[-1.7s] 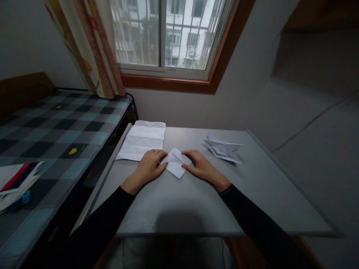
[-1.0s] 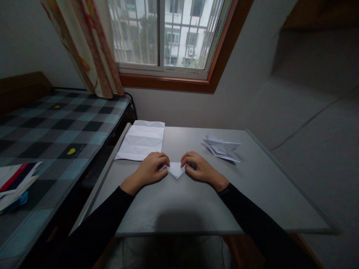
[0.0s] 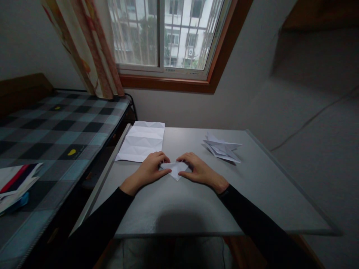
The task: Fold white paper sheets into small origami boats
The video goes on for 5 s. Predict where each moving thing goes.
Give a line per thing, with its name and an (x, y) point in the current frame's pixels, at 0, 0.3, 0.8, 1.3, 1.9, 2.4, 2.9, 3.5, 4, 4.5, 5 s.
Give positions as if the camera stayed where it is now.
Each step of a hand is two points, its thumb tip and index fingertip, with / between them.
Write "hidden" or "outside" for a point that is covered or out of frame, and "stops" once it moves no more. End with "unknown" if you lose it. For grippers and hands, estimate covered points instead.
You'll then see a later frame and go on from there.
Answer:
white origami paper boat: (176, 170) (177, 170) (176, 162) (179, 161) (177, 159) (176, 161) (177, 163) stops
left hand: (171, 170)/(169, 165) (171, 167)/(169, 166) (172, 161)/(171, 159) (175, 167)/(172, 165) (170, 161)/(168, 160) (170, 161)/(174, 156) (174, 161)/(175, 156) (171, 157)/(174, 155) (173, 168)/(177, 164) (175, 176)/(179, 161) (176, 175)/(178, 162)
right hand: (179, 174)/(177, 164) (180, 171)/(181, 167) (181, 167)/(176, 162) (180, 177)/(176, 161) (184, 161)/(184, 158) (184, 161)/(179, 157) (180, 159)/(179, 152) (180, 159)/(177, 157) (180, 168)/(173, 157) (182, 181)/(176, 162) (187, 185)/(179, 168)

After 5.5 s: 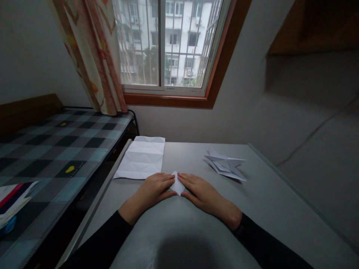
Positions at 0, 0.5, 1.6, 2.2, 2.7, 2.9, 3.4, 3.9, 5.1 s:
white origami paper boat: (177, 184) (178, 180) (175, 185) (177, 182) (175, 169) (175, 173) (177, 177) (176, 179) (177, 181)
left hand: (177, 194)/(179, 183) (172, 179)/(174, 181) (176, 175)/(177, 177) (170, 170)/(171, 171) (157, 161)/(155, 165) (158, 163)/(157, 167) (165, 170)/(161, 171) (172, 181)/(160, 171) (170, 182)/(168, 185)
right hand: (181, 195)/(175, 177) (183, 179)/(180, 177) (179, 176)/(179, 180) (184, 171)/(184, 176) (194, 165)/(193, 167) (189, 170)/(190, 168) (181, 183)/(183, 174) (182, 181)/(182, 173) (187, 182)/(189, 181)

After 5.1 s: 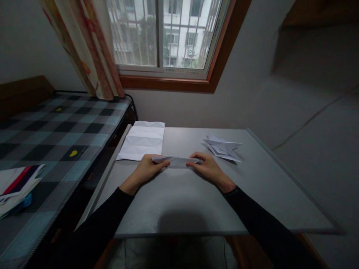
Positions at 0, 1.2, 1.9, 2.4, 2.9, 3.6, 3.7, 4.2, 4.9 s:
white origami paper boat: (177, 162) (184, 163) (218, 148) (242, 150) (240, 147) stops
left hand: (170, 163)/(168, 166) (172, 163)/(169, 168) (168, 158)/(170, 161) (169, 162)/(170, 164) (164, 156)/(164, 155) (158, 161)/(151, 148) (158, 162)/(152, 150) (155, 156)/(155, 156) (151, 154)/(149, 154)
right hand: (186, 164)/(188, 163) (196, 163)/(199, 167) (235, 158)/(229, 155) (248, 162)/(245, 151) (246, 162)/(244, 155) (179, 168)/(177, 152) stops

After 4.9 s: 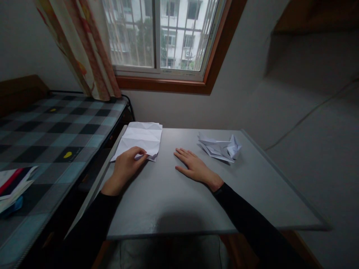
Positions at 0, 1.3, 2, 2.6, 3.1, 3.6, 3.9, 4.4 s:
creased white paper sheet: (140, 140) (162, 155) (166, 160) (165, 168) (175, 148) (171, 165) (171, 163) (171, 153)
left hand: (147, 154)/(145, 155) (161, 163)/(158, 150) (158, 160)/(151, 147) (152, 149)/(149, 143) (152, 146)/(150, 144) (152, 163)/(159, 163) (153, 169)/(159, 165) (155, 158)/(154, 154)
right hand: (175, 168)/(173, 153) (167, 167)/(164, 152) (170, 152)/(172, 140) (181, 148)/(188, 138) (196, 140)/(194, 139) (189, 166)/(181, 160) (190, 171)/(183, 163) (186, 158)/(191, 139)

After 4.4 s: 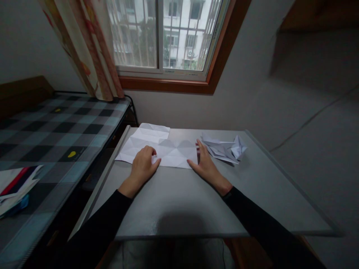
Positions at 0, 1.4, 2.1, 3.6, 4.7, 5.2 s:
creased white paper sheet: (175, 154) (173, 162) (171, 159) (175, 161) (172, 161) (171, 161)
left hand: (158, 158)/(157, 155) (159, 159)/(157, 150) (164, 167)/(166, 159) (170, 170)/(175, 159) (168, 168)/(172, 158) (167, 168)/(172, 157)
right hand: (189, 159)/(195, 140) (186, 160)/(190, 166) (183, 180)/(178, 155) (182, 164)/(182, 150) (177, 172)/(172, 155) (175, 162)/(170, 150)

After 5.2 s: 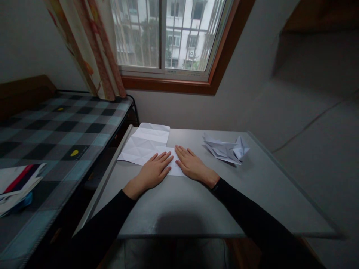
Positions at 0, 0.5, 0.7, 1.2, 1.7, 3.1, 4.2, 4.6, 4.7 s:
creased white paper sheet: (173, 161) (175, 162) (170, 160) (176, 161) (175, 161) (173, 163) (176, 164) (179, 158) (180, 157)
left hand: (170, 168)/(175, 157) (169, 166)/(171, 156) (165, 161)/(158, 147) (170, 168)/(175, 160) (174, 175)/(173, 156) (175, 174)/(173, 153) (167, 166)/(167, 152) (164, 157)/(165, 158) (163, 159)/(166, 158)
right hand: (177, 162)/(172, 150) (187, 175)/(181, 160) (187, 169)/(182, 161) (186, 168)/(179, 158) (182, 175)/(179, 155) (173, 175)/(170, 152) (187, 162)/(185, 148) (192, 156)/(191, 157) (194, 156)/(191, 157)

